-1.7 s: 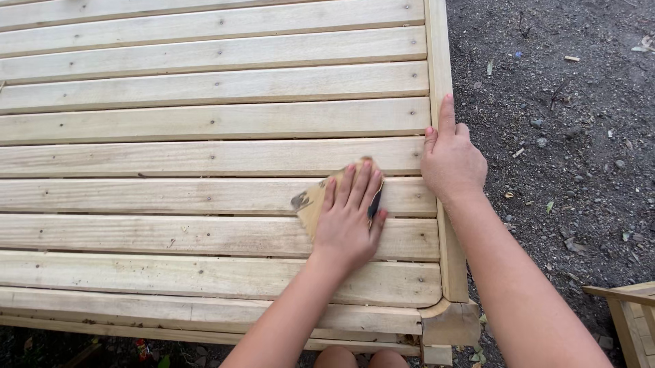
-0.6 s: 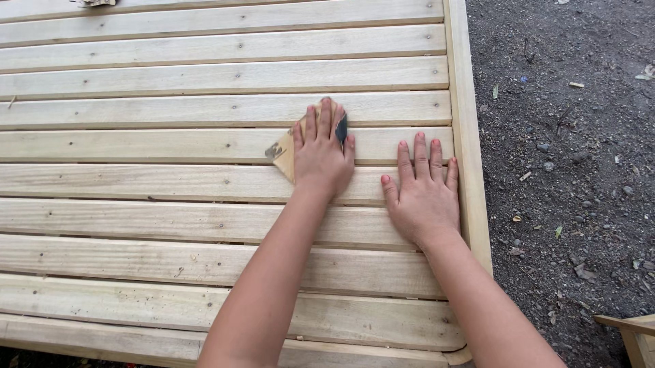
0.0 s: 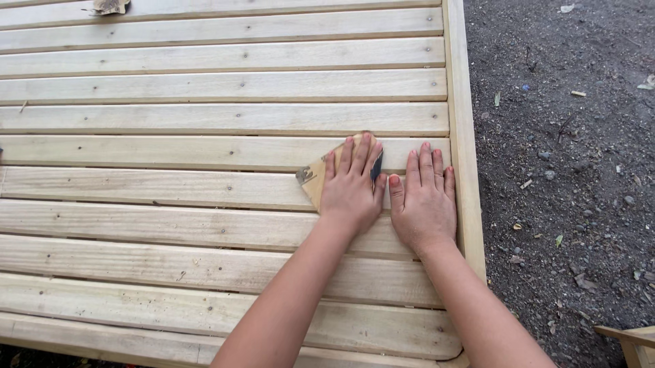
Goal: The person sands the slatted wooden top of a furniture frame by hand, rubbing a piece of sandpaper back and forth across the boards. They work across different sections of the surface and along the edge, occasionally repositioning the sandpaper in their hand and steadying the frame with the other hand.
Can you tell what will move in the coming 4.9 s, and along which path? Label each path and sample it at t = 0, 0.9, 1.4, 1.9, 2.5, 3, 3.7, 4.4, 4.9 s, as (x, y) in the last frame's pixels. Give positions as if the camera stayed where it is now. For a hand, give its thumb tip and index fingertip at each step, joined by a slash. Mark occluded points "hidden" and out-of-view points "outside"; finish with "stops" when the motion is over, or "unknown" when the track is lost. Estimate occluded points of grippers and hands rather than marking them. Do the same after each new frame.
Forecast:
folded tan-backed sandpaper sheet: (341, 172) (364, 135) (314, 206) (306, 214) (308, 133) (270, 168) (251, 201) (261, 211) (274, 169)
left hand: (384, 176)/(376, 141) (406, 136)/(399, 103) (357, 212)/(352, 175) (350, 222)/(344, 184) (349, 132)/(342, 100) (307, 166)/(304, 135) (292, 202)/(287, 167) (302, 215)/(295, 178) (316, 170)/(307, 136)
right hand: (391, 177)/(415, 151) (393, 175)/(413, 146) (374, 178)/(399, 146) (360, 175)/(382, 139) (340, 163)/(358, 136) (342, 164)/(362, 138) (344, 164)/(363, 137) stops

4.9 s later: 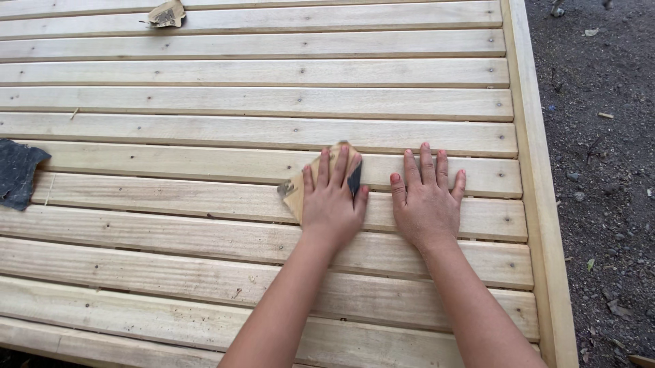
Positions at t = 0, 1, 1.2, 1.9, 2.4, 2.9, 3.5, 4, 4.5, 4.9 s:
folded tan-backed sandpaper sheet: (321, 184) (331, 211) (337, 141) (372, 148) (410, 234) (450, 245) (444, 212) (337, 225) (271, 227) (432, 257)
left hand: (366, 186)/(356, 151) (377, 216)/(369, 179) (381, 140)/(369, 110) (417, 143)/(405, 113) (458, 246)/(451, 205) (502, 268)/(499, 221) (486, 224)/(483, 184) (383, 225)/(371, 188) (315, 229)/(310, 192) (484, 279)/(482, 234)
right hand: (395, 176)/(410, 150) (392, 176)/(404, 153) (395, 177)/(403, 154) (494, 189)/(515, 160) (502, 185)/(508, 163) (506, 173)/(503, 154) (508, 171)/(506, 153) (490, 192)/(503, 169) (550, 257)/(579, 238) (547, 265)/(566, 244)

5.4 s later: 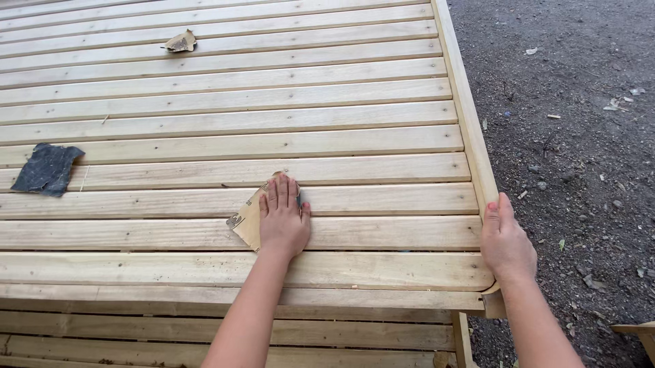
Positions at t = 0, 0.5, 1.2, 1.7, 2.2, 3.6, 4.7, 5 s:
folded tan-backed sandpaper sheet: (266, 213) (397, 212) (393, 239) (375, 267) (333, 272) (424, 262) (404, 263) (384, 272)
left hand: (305, 200)/(289, 173) (439, 221)/(437, 189) (431, 256)/(437, 233) (387, 294)/(387, 278) (281, 246)/(283, 238) (290, 239)/(279, 215) (285, 231)/(271, 209) (289, 233)/(278, 209)
right hand: (492, 205)/(504, 194) (490, 204)/(502, 193) (477, 200)/(494, 182) (389, 305)/(385, 274) (333, 303)/(305, 252) (417, 274)/(401, 242) (388, 282)/(398, 245) (362, 279)/(384, 253)

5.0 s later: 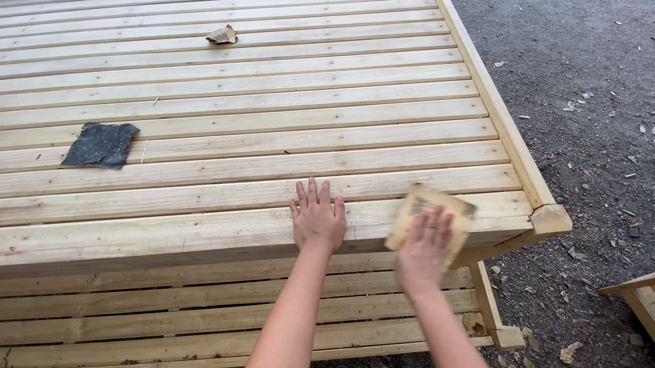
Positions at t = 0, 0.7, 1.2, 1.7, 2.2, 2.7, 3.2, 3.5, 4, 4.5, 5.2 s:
folded tan-backed sandpaper sheet: (431, 224) (426, 220) (408, 222) (387, 222) (423, 219) (473, 215) (505, 216) (390, 223) (412, 225) (455, 226) (377, 234)
left hand: (339, 198)/(324, 181) (340, 199)/(322, 180) (341, 200)/(324, 182) (335, 198)/(319, 180) (325, 200)/(306, 179) (324, 199)/(307, 178) (328, 201)/(312, 180) stops
right hand: (409, 235)/(431, 206) (391, 221)/(430, 216) (373, 222)/(412, 210) (350, 227)/(382, 208) (382, 219)/(415, 200) (441, 211)/(477, 204) (473, 210)/(512, 207) (353, 229)/(386, 211) (376, 223)/(408, 208) (413, 224)/(445, 199) (371, 254)/(363, 217)

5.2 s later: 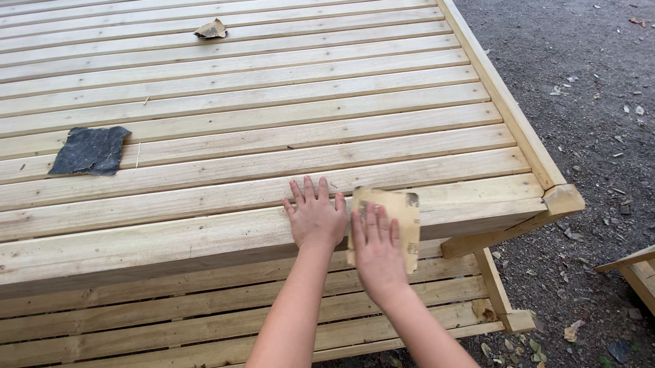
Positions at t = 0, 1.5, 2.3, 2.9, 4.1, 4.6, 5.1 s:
folded tan-backed sandpaper sheet: (385, 227) (508, 205) (462, 208) (482, 206) (405, 211) (407, 199) (416, 182)
left hand: (339, 194)/(320, 177) (337, 196)/(318, 179) (340, 195)/(321, 179) (338, 195)/(319, 179) (343, 196)/(325, 178) (346, 201)/(328, 180) (351, 186)/(349, 162)
right hand: (380, 247)/(370, 210) (498, 219)/(502, 194) (428, 224)/(459, 198) (461, 227)/(489, 193) (366, 220)/(394, 199) (371, 199)/(394, 182) (381, 172)/(407, 159)

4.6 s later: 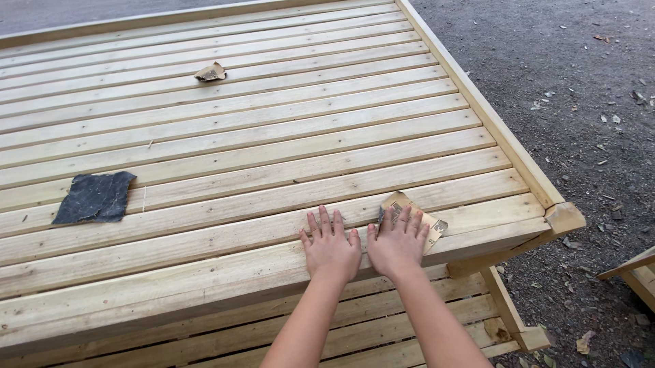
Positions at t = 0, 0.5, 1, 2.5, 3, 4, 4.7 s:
folded tan-backed sandpaper sheet: (411, 223) (419, 205) (459, 209) (470, 209) (433, 210) (399, 208) (410, 183)
left hand: (353, 229)/(333, 209) (355, 213)/(351, 189) (393, 194)/(398, 170) (397, 185)/(405, 169) (398, 182)/(404, 168) (397, 173)/(403, 159) (377, 167)/(382, 152)
right hand: (376, 225)/(397, 206) (384, 198)/(408, 183) (430, 191)/(465, 189) (437, 189)/(467, 186) (395, 202)/(428, 193) (359, 205)/(390, 187) (374, 180)/(398, 157)

